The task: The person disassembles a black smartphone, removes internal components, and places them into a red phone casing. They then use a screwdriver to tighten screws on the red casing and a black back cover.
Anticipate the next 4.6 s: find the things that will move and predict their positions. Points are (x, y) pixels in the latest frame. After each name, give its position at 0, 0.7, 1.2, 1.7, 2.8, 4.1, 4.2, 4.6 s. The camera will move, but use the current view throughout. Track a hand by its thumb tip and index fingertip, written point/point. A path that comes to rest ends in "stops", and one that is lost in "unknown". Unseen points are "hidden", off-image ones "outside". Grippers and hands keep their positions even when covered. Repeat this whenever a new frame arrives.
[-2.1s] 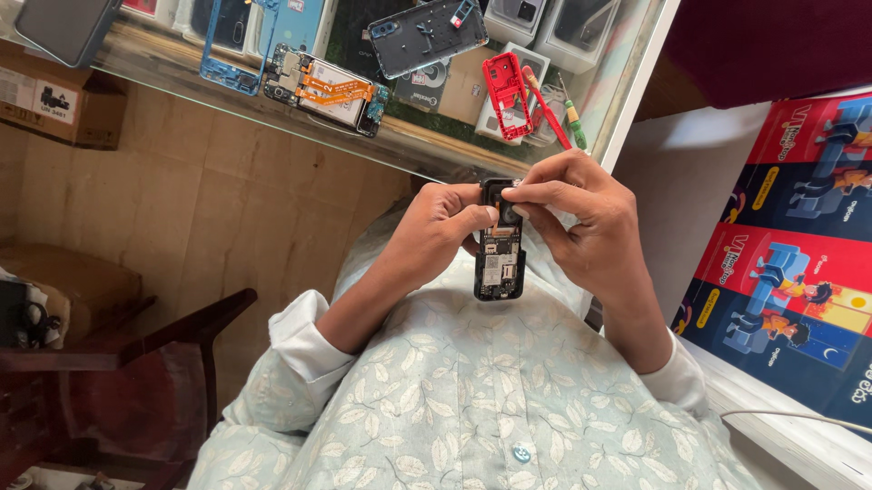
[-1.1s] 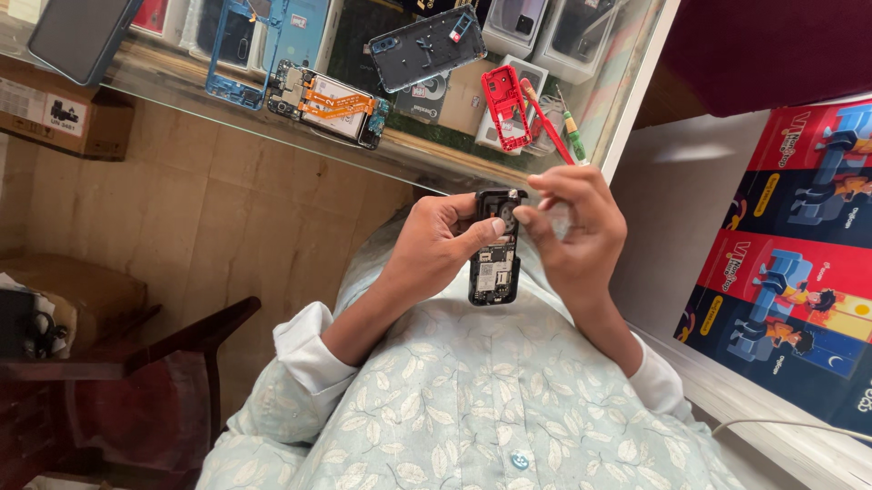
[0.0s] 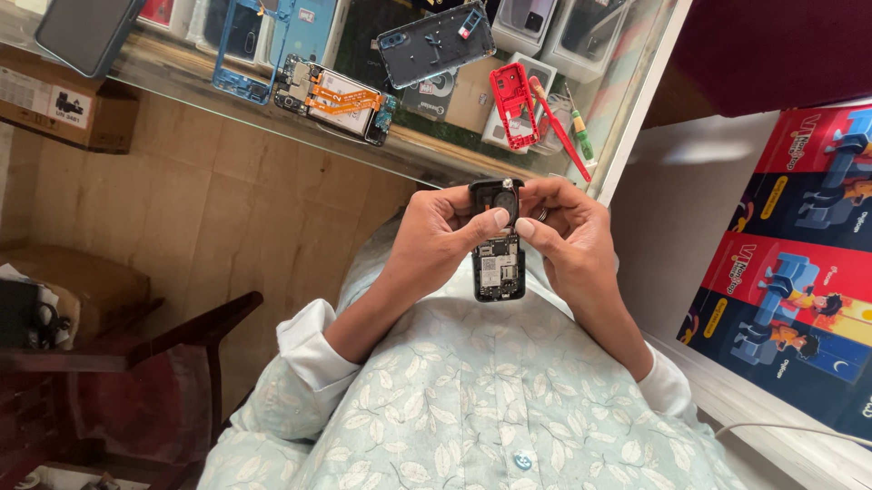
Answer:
right hand: (521, 226)/(521, 193) (514, 224)/(519, 190) (516, 232)/(521, 196) (507, 233)/(511, 194) (514, 231)/(517, 191) (538, 222)/(530, 182) (535, 224)/(529, 180) (527, 220)/(516, 175)

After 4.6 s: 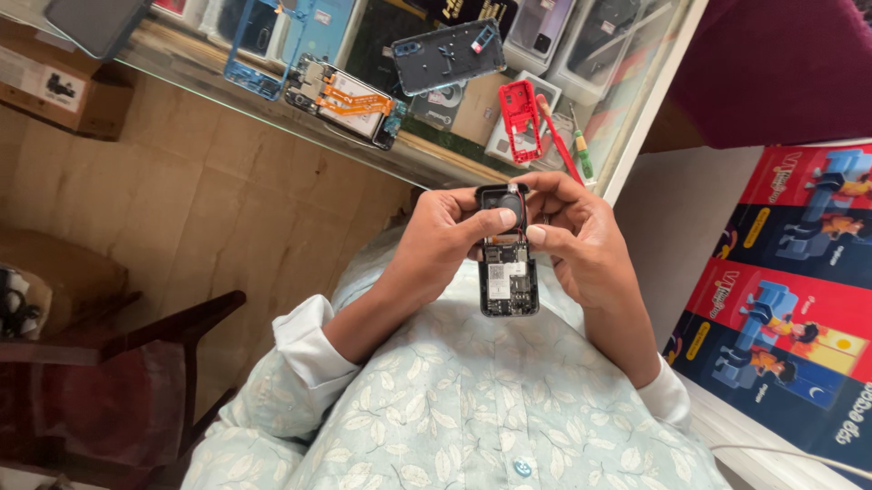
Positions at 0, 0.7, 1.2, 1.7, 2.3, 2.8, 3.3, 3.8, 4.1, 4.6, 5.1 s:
black keypad phone body: (505, 250) (514, 258) (514, 262) (511, 261) (512, 262) (514, 263) (516, 265) (513, 266) (511, 263) stops
left hand: (505, 216)/(517, 209) (520, 233)/(530, 215) (519, 247)/(529, 220) (519, 245)/(526, 218) (521, 248)/(528, 221) (521, 247)/(528, 222) (524, 250)/(529, 227) (524, 250)/(530, 226) (519, 248)/(523, 231) (518, 246)/(519, 231) (512, 246)/(515, 231)
right hand: (529, 232)/(519, 187) (539, 243)/(532, 201) (534, 253)/(529, 203) (533, 251)/(530, 202) (532, 250)/(530, 205) (534, 253)/(530, 203) (540, 254)/(534, 203) (535, 256)/(532, 209) (531, 251)/(529, 206) (526, 252)/(519, 210) (520, 248)/(518, 208)

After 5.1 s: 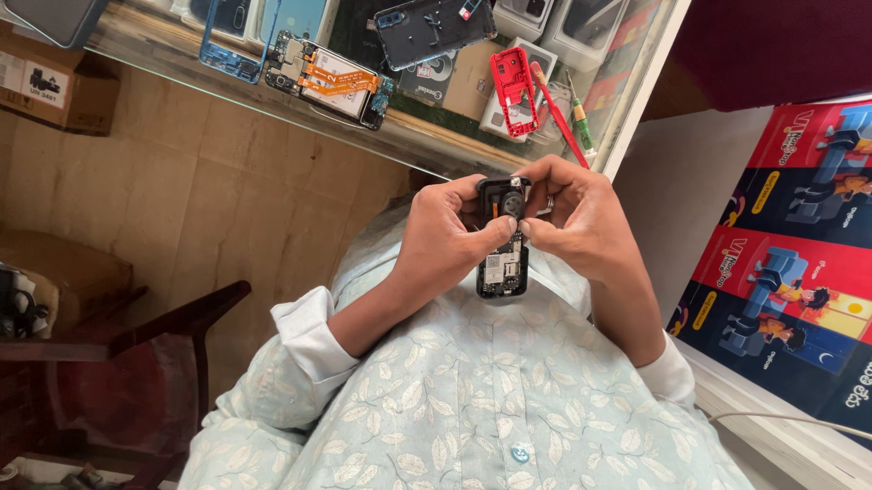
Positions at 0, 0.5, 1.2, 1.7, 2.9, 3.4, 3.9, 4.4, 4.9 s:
black keypad phone body: (501, 240) (500, 240) (501, 242) (500, 242) (429, 193) (453, 183) (461, 170) stops
red phone casing: (515, 91) (515, 91) (515, 91) (515, 91) (516, 91) (538, 91) (597, 153) (549, 172) (542, 171)
left hand: (509, 224)/(512, 208) (509, 225)/(512, 205) (510, 204)/(514, 199) (508, 206)/(513, 203) (411, 156)/(429, 157) (435, 155)/(450, 145) (462, 164)/(456, 136) (470, 166)/(462, 140) (481, 184)/(465, 142)
right hand: (517, 226)/(514, 184) (517, 225)/(515, 185) (518, 229)/(514, 186) (515, 229)/(512, 188) (504, 124)/(539, 91) (534, 108)/(553, 74) (604, 198)/(578, 129) (518, 205)/(532, 168) (515, 196)/(521, 160)

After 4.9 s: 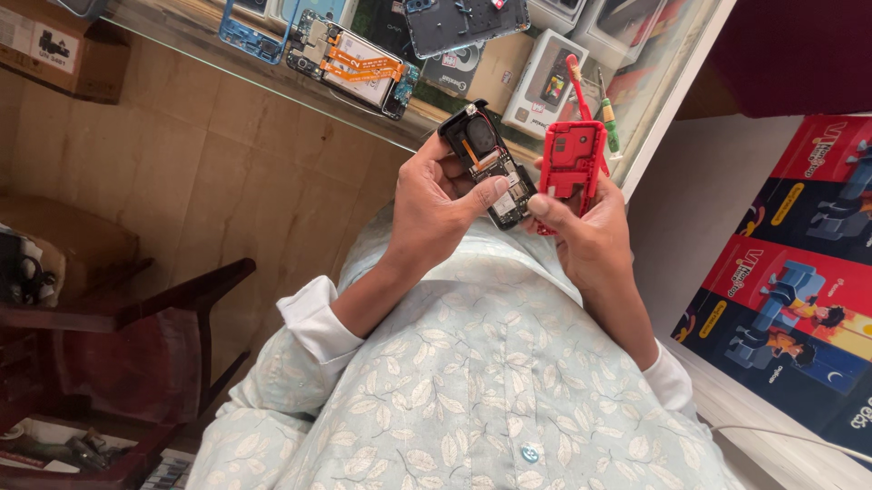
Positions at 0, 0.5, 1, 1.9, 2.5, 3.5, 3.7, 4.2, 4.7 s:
black keypad phone body: (488, 165) (477, 154) (489, 181) (529, 193) (521, 217) (505, 189) (499, 183) (502, 191) (499, 193)
red phone casing: (570, 176) (606, 163) (676, 367) (538, 191) (523, 217) (514, 192) (511, 187) (514, 196) (513, 196)
left hand: (503, 183)/(489, 139) (473, 168)/(472, 112) (439, 154)/(476, 115) (514, 180)/(529, 139) (514, 188)/(518, 160) (490, 148)/(495, 127) (487, 142)/(490, 121) (483, 147)/(488, 131) (477, 147)/(483, 131)
right hand: (536, 197)/(543, 160) (645, 148)/(579, 131) (715, 414)/(561, 340) (514, 214)/(561, 154) (536, 199)/(532, 185) (528, 234)/(568, 192) (537, 192)/(569, 156) (558, 244)/(588, 216) (683, 430)/(738, 410)

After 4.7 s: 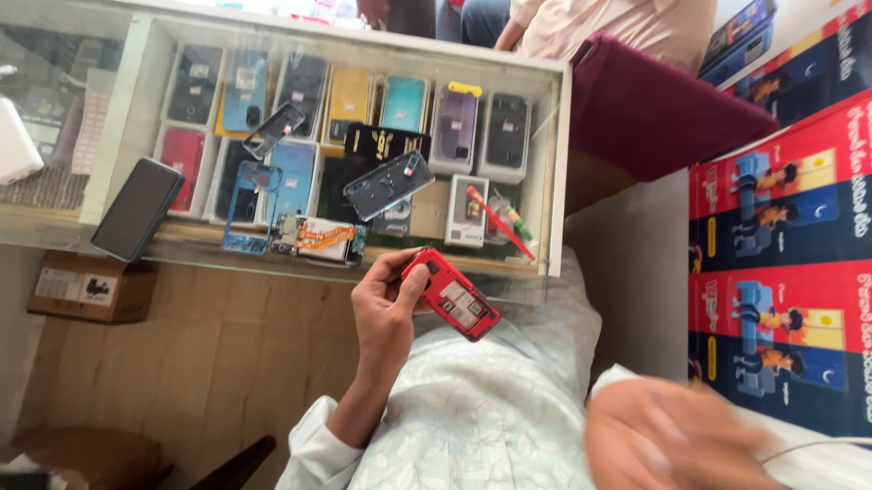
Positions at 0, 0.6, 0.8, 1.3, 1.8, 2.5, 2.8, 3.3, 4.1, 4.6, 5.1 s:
black keypad phone body: (450, 295) (448, 285) (447, 296) (453, 303) (451, 289) (468, 255) (485, 259) (488, 268) (467, 264) (462, 277) (459, 274)
red phone casing: (451, 293) (448, 284) (447, 296) (453, 301) (451, 289) (466, 252) (479, 252) (473, 253) (449, 249) (436, 271) (443, 279)
left hand: (420, 267)/(424, 254) (415, 273)/(420, 256) (423, 282)/(431, 277) (441, 287)/(445, 286) (428, 272)/(434, 270) (459, 241)/(475, 233) (454, 228)/(472, 235) (453, 264)/(455, 249) (423, 257)/(442, 247) (445, 282)/(444, 255) (445, 272)/(453, 270)
right hand: (611, 429)/(638, 396) (481, 281)/(477, 280) (478, 289)/(471, 287) (453, 290)/(458, 291) (485, 282)/(481, 279) (470, 273)/(482, 258) (486, 262)/(500, 253) (533, 260)/(530, 241) (507, 277)/(515, 255) (488, 290)/(493, 260) (466, 290)/(475, 282)

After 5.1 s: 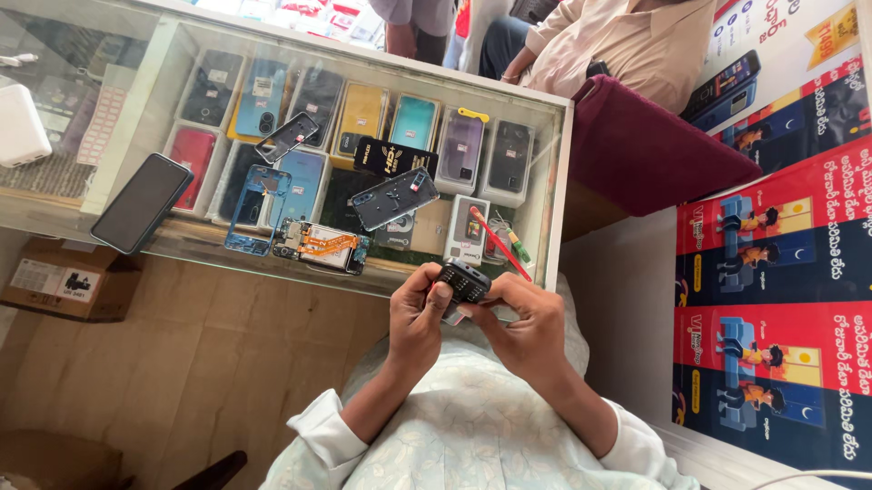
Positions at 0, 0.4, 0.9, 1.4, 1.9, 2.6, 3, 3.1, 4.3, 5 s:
black keypad phone body: (459, 289) (455, 285) (456, 266) (458, 315) (424, 337) (385, 330) (379, 335) (376, 335) (403, 320) (443, 316)
red phone casing: (443, 293) (461, 311) (463, 265) (458, 317) (423, 340) (385, 333) (381, 338) (378, 337) (403, 322) (444, 320)
left hand: (445, 286)/(452, 285) (440, 276)/(457, 278) (478, 284)/(462, 225) (451, 304)/(454, 237) (420, 304)/(436, 279) (375, 302)/(402, 285) (362, 305)/(388, 293) (360, 305)/(386, 294) (389, 291)/(417, 277) (438, 290)/(449, 268)
right hand: (466, 304)/(475, 298) (459, 307)/(468, 289) (464, 300)/(473, 290) (482, 282)/(483, 260) (465, 307)/(461, 296) (452, 242)/(454, 235) (414, 199)/(420, 195) (412, 200)/(421, 198) (434, 257)/(431, 251) (464, 279)/(463, 275)

